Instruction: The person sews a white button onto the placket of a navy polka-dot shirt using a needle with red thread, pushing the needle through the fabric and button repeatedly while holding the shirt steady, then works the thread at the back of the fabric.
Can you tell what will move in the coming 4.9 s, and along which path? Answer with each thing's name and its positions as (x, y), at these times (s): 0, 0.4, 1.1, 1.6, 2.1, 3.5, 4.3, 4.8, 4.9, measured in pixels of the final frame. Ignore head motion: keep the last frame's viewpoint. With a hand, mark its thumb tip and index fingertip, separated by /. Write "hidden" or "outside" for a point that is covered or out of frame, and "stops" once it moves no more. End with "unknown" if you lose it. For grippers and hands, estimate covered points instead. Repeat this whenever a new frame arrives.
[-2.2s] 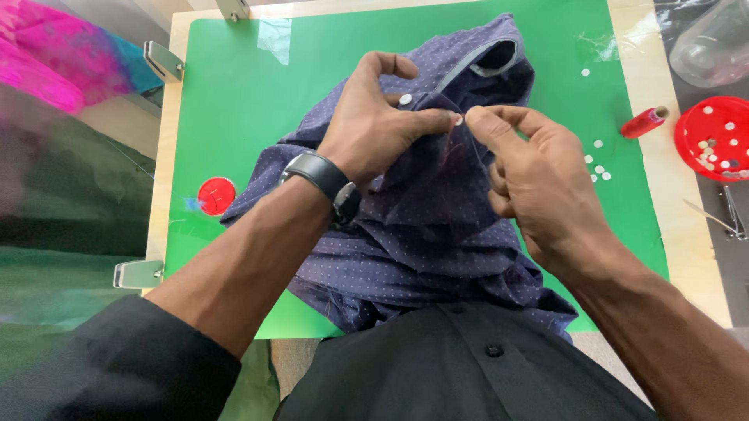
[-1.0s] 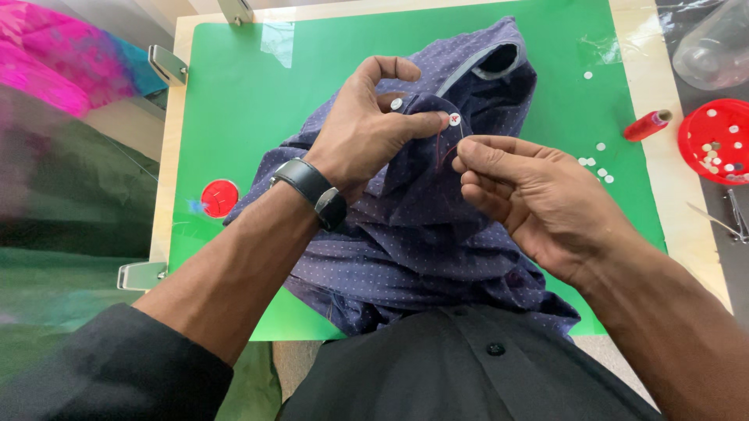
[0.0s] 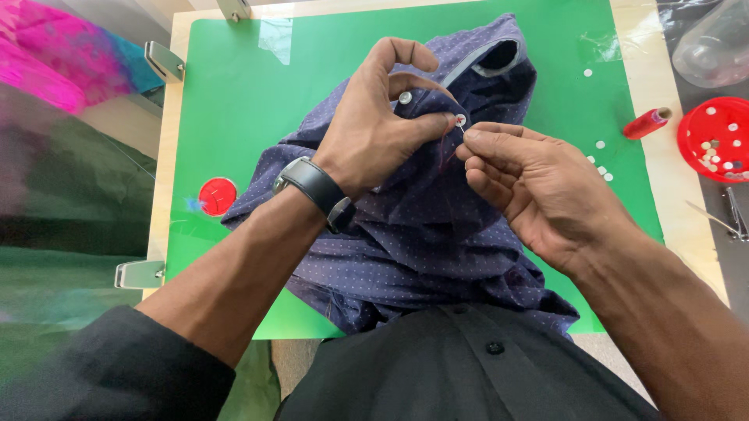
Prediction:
sewing needle with red thread: (461, 129) (465, 121) (461, 123) hidden hidden hidden (517, 111) hidden hidden
white button with red stitches: (460, 119) (465, 119) (465, 128) (465, 135) (455, 128) (464, 129) (462, 125) (463, 143) (469, 140)
left hand: (455, 123)/(429, 62) (456, 124)/(436, 64) (457, 130)/(435, 69) (450, 141)/(424, 75) (445, 130)/(413, 67) (454, 126)/(424, 74) (446, 130)/(420, 79) (451, 144)/(424, 91) (455, 140)/(427, 89)
right hand: (482, 131)/(473, 132) (476, 121)/(466, 130) (480, 134)/(481, 140) (478, 113)/(456, 140) (573, 109)/(559, 98) (487, 136)/(468, 149) (538, 108)/(531, 119) (536, 103)/(527, 119) (533, 104)/(525, 121)

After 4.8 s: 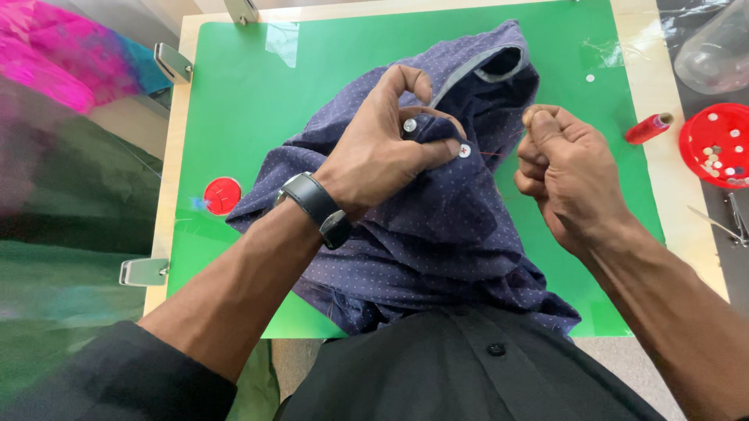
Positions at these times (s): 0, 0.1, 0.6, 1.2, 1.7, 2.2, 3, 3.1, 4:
right hand: (537, 112)/(529, 128) (535, 113)/(526, 130) (563, 125)/(534, 125) (504, 155)/(504, 137) (482, 168)/(469, 156) (471, 176)/(464, 171) (470, 168)/(463, 163) stops

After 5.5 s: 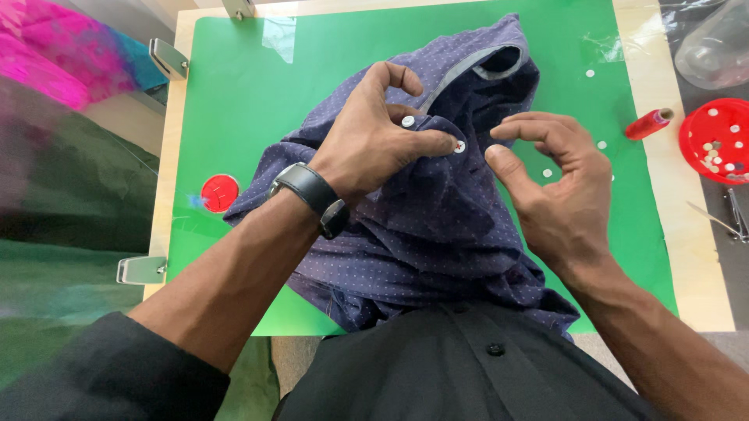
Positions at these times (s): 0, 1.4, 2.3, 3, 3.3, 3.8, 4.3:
sewing needle with red thread: hidden (523, 150) (490, 127) (523, 103) (522, 101) (487, 111) (484, 124)
white button with red stitches: (459, 146) (450, 132) (457, 132) (448, 121) (455, 122) (462, 126) (473, 136)
left hand: (454, 148)/(414, 86) (444, 134)/(405, 81) (448, 134)/(406, 78) (446, 120)/(396, 71) (450, 123)/(400, 75) (455, 126)/(408, 73) (461, 135)/(420, 81)
right hand: (491, 151)/(496, 135) (534, 138)/(532, 159) (464, 145)/(463, 144) (547, 107)/(516, 114) (483, 129)/(493, 129) (468, 138)/(467, 141) (481, 142)/(471, 146)

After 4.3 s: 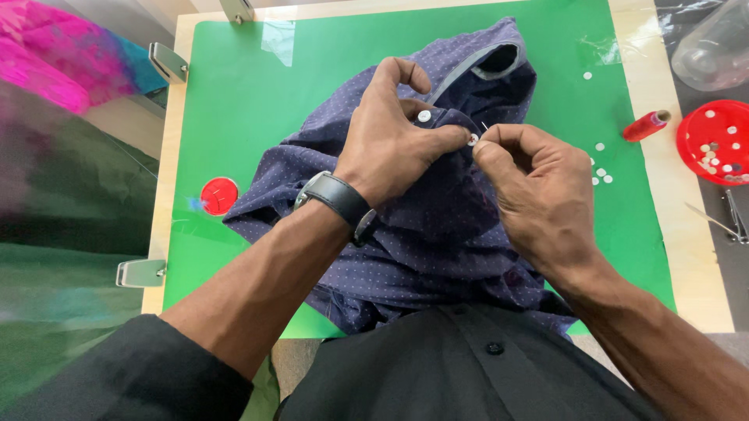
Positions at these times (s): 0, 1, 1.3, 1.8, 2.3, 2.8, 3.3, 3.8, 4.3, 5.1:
sewing needle with red thread: (485, 127) (519, 134) (492, 144) (496, 143) (501, 137) (500, 126) (476, 137) (475, 137) (474, 136) (471, 131)
left hand: (461, 138)/(421, 85) (456, 136)/(430, 95) (469, 137)/(454, 104) (463, 101)/(461, 119) (467, 147)/(458, 122) (466, 133)/(450, 99) (468, 137)/(447, 89) (466, 137)/(449, 78) stops
right hand: (481, 145)/(472, 149) (512, 150)/(502, 154) (483, 164)/(470, 169) (488, 166)/(475, 170) (494, 158)/(482, 165) (504, 148)/(486, 149) (488, 146)/(490, 161) (489, 145)/(488, 156) (488, 144)/(491, 155) (483, 133)/(483, 150)

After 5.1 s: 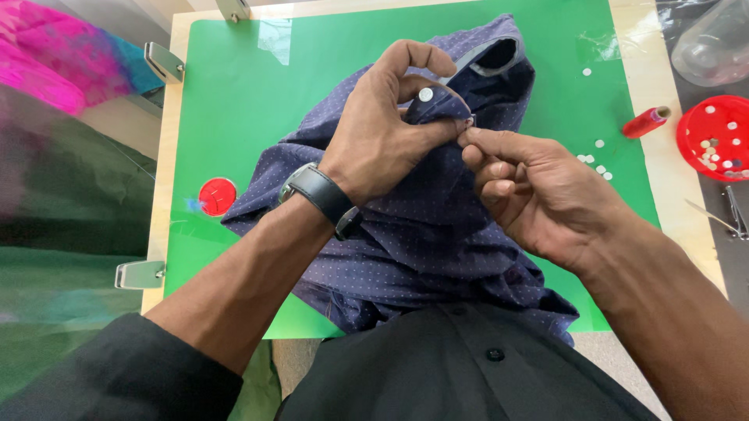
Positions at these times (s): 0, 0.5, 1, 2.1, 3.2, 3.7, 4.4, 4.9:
sewing needle with red thread: (469, 125) (469, 123) (460, 128) (538, 103) (490, 139) (494, 146) hidden hidden
white button with red stitches: (470, 120) (472, 117) (463, 119) (473, 134) (476, 143) (482, 143) (476, 154) (482, 158)
left hand: (462, 128)/(445, 68) (464, 126)/(435, 73) (457, 124)/(428, 71) (464, 138)/(429, 77) (469, 147)/(440, 75) (474, 149)/(446, 81) (465, 158)/(442, 96) (473, 159)/(444, 99)
right hand: (481, 128)/(481, 145) (483, 128)/(476, 134) (519, 100)/(510, 108) (534, 111)/(522, 126) (497, 141)/(479, 150) (485, 149)/(472, 155) (486, 153)/(474, 162) (479, 163)/(468, 164)

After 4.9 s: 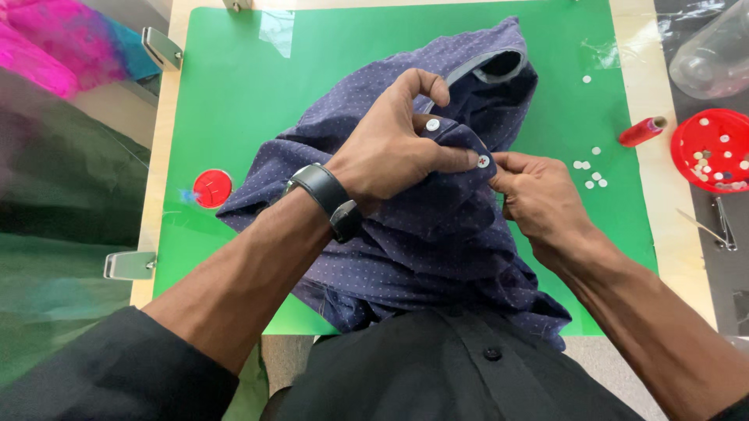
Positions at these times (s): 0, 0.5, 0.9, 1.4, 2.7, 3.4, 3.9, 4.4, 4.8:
sewing needle with red thread: hidden hidden hidden hidden (500, 174) (499, 160) (497, 147) hidden hidden
white button with red stitches: (482, 161) (484, 141) (478, 139) (475, 135) (478, 150) (474, 146) (475, 141) (482, 140) (482, 140)
left hand: (474, 162)/(447, 101) (475, 147)/(452, 78) (470, 145)/(449, 77) (465, 143)/(448, 78) (467, 153)/(453, 96) (464, 148)/(449, 93) (469, 148)/(450, 82) (475, 147)/(459, 67) (475, 146)/(460, 63)
right hand: (479, 167)/(468, 167) (543, 164)/(538, 142) (538, 154)/(520, 142) (554, 159)/(550, 129) (512, 171)/(507, 158) (472, 177)/(478, 166) (513, 153)/(504, 149) (496, 160)/(485, 156) (490, 161)/(472, 158)

